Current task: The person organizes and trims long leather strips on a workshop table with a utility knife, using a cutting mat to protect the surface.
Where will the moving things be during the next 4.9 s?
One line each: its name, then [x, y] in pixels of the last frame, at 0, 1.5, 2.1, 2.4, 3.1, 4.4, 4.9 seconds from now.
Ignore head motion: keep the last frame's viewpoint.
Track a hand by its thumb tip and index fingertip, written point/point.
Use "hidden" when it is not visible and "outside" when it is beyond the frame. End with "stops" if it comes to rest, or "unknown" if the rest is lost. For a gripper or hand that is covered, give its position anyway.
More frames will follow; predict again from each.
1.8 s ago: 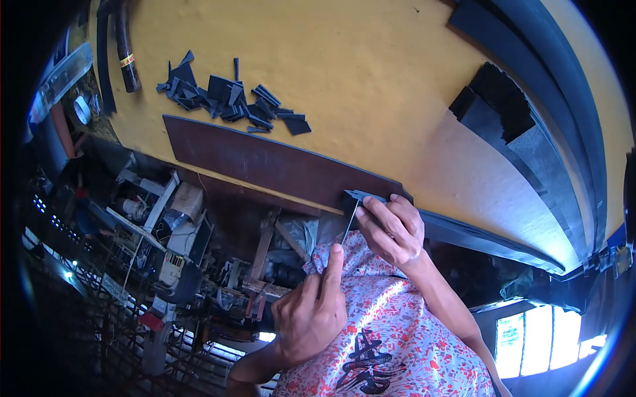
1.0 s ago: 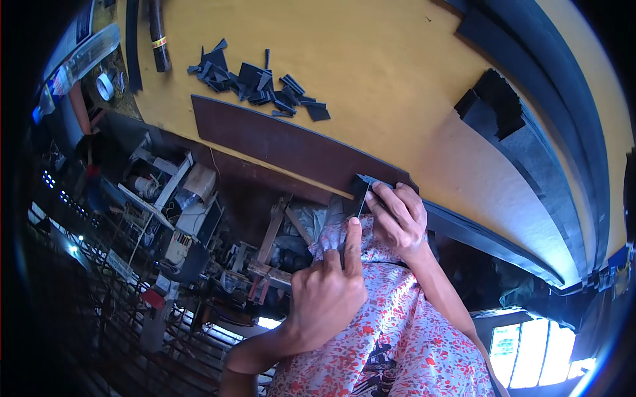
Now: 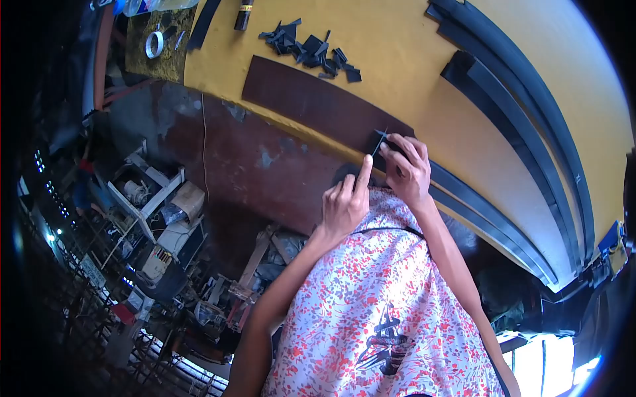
utility knife with blue blade: [374, 153] [374, 151] [370, 161] [373, 156] [367, 163] [341, 139] [339, 44]
black leather strip marked L: [492, 212] [491, 210] [493, 208] [493, 215] [497, 210] [501, 208] [510, 217]
plain black leather strip: [490, 216] [487, 218] [490, 220] [492, 221] [487, 227] [485, 235] [492, 244]
left hand: [362, 186]/[368, 156] [362, 186]/[366, 154] [356, 200]/[360, 168] [363, 194]/[365, 160] [355, 202]/[358, 167] [318, 148]/[338, 136] [324, 67]/[337, 46]
right hand: [392, 159]/[386, 147] [392, 159]/[383, 148] [391, 157]/[384, 148] [392, 160]/[385, 147] [390, 157]/[382, 150] [384, 157]/[381, 150] [408, 167]/[414, 152]

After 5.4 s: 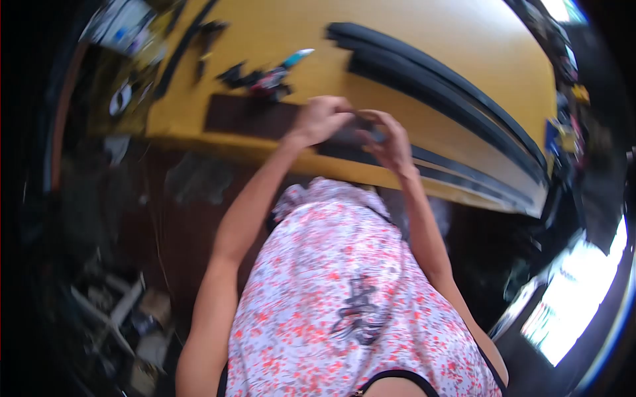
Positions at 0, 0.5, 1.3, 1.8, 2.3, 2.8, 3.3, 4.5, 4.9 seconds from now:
black leather strip marked L: [462, 170] [415, 141] [436, 152] [445, 161] stops
plain black leather strip: [436, 164] [429, 161] [429, 161] [441, 165] [451, 168] [459, 168] [469, 171] [477, 135] [469, 131]
left hand: [350, 117]/[348, 111] [285, 112]/[282, 114] [316, 105]/[308, 104] [370, 145]/[367, 135] [372, 148]/[365, 138] [378, 133]/[378, 126] [367, 122]/[366, 115] [410, 90]/[404, 81] [406, 84]/[384, 67]
right hand: [360, 134]/[366, 114] [479, 162]/[479, 153] [529, 187]/[528, 176] [419, 163]/[422, 148] [410, 164]/[415, 154] [466, 176]/[474, 166] [512, 200]/[516, 191] [547, 192]/[548, 181] [542, 191]/[544, 181]

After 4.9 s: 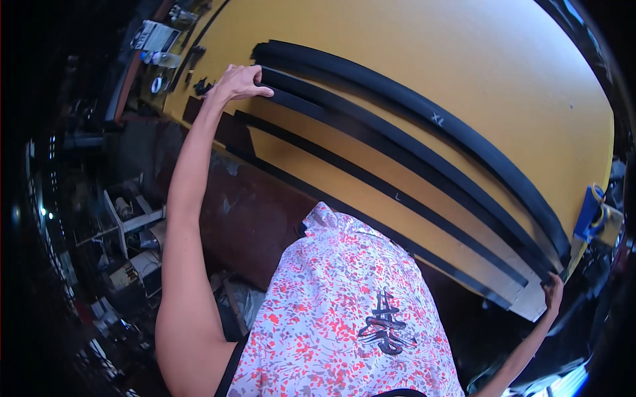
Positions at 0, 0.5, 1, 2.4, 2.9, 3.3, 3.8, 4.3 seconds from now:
plain black leather strip: [417, 161] [419, 159] [417, 162] [442, 184] [448, 187] [449, 187] [424, 173] [416, 159]
left hand: [270, 94]/[253, 81] [249, 91]/[249, 83] [251, 87]/[240, 73] [273, 93]/[271, 91] [276, 95]/[273, 93] [272, 95]/[272, 92] [286, 88]/[283, 85] [301, 98]/[295, 95]
right hand: [543, 288]/[551, 275] [541, 287]/[550, 274] [543, 286]/[551, 275] [535, 284]/[547, 274] [534, 279]/[542, 286] [539, 280]/[538, 275] [533, 260]/[514, 253] [529, 259]/[510, 255]

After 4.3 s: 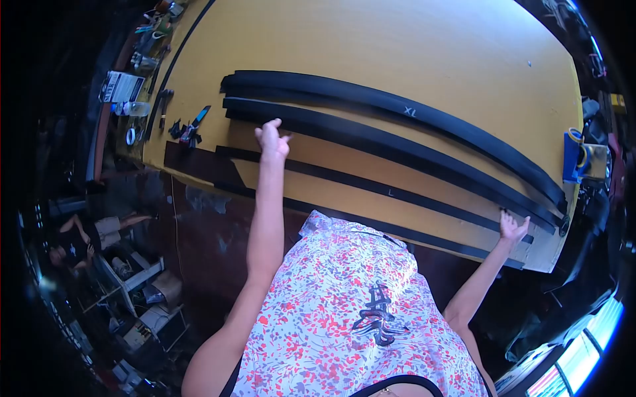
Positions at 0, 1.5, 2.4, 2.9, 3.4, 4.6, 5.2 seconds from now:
black leather strip marked L: [388, 192] [388, 192] [369, 184] [358, 190] [395, 201] [409, 203] [406, 201]
plain black leather strip: [373, 224] [366, 201] [361, 199] [354, 200] [390, 210] [404, 210] [401, 208]
left hand: [277, 121]/[271, 119] [270, 192]/[273, 183] [251, 176]/[249, 162] [250, 189]/[245, 168] [250, 188]/[249, 167] [259, 183]/[250, 169] [255, 161]/[240, 152]
right hand: [527, 216]/[508, 218] [413, 238]/[419, 228] [419, 227]/[422, 211] [415, 229]/[422, 213] [460, 236]/[476, 232] [498, 238]/[508, 252] [499, 239]/[506, 257]

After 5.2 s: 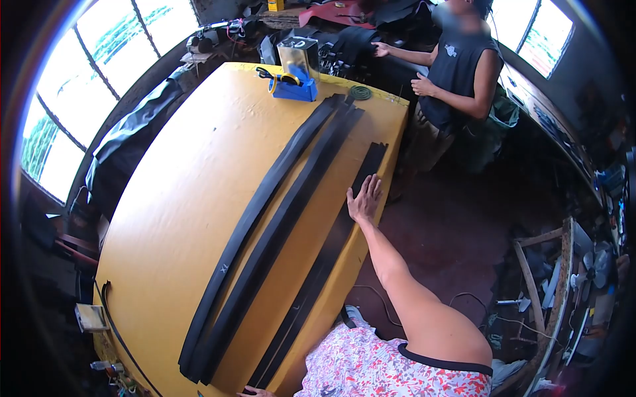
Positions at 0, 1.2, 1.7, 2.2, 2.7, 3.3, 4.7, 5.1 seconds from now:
black leather strip marked L: [313, 276] [314, 273] [313, 273] [317, 268] [315, 269] [306, 288] [265, 359] [264, 359]
plain black leather strip: [321, 280] [322, 276] [321, 277] [325, 272] [323, 274] [311, 293] [258, 388] [256, 388]
left hand: [246, 382]/[236, 389] [246, 383]/[239, 391] [246, 385]/[238, 393] [245, 384]/[238, 393] [245, 378]/[238, 387] [243, 383]/[236, 389] outside outside

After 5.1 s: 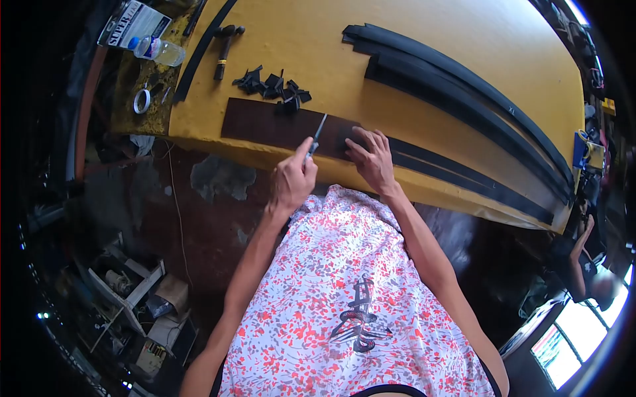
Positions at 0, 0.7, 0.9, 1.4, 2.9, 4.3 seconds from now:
utility knife with blue blade: [313, 146] [334, 154] [337, 153] [340, 156] [305, 97] [305, 97]
black leather strip marked L: [462, 170] [462, 167] [463, 169] [464, 169] [494, 186] [482, 179]
plain black leather strip: [457, 180] [458, 179] [459, 181] [460, 181] [487, 194] [497, 200]
left hand: [309, 156]/[308, 137] [331, 168]/[329, 152] [333, 167]/[330, 152] [335, 168]/[333, 153] [356, 150]/[346, 134] [334, 129]/[331, 121]
right hand: [351, 154]/[350, 142] [352, 152]/[349, 140] [352, 153]/[348, 141] [352, 152]/[348, 141] [410, 169]/[401, 178] [529, 219]/[529, 213]

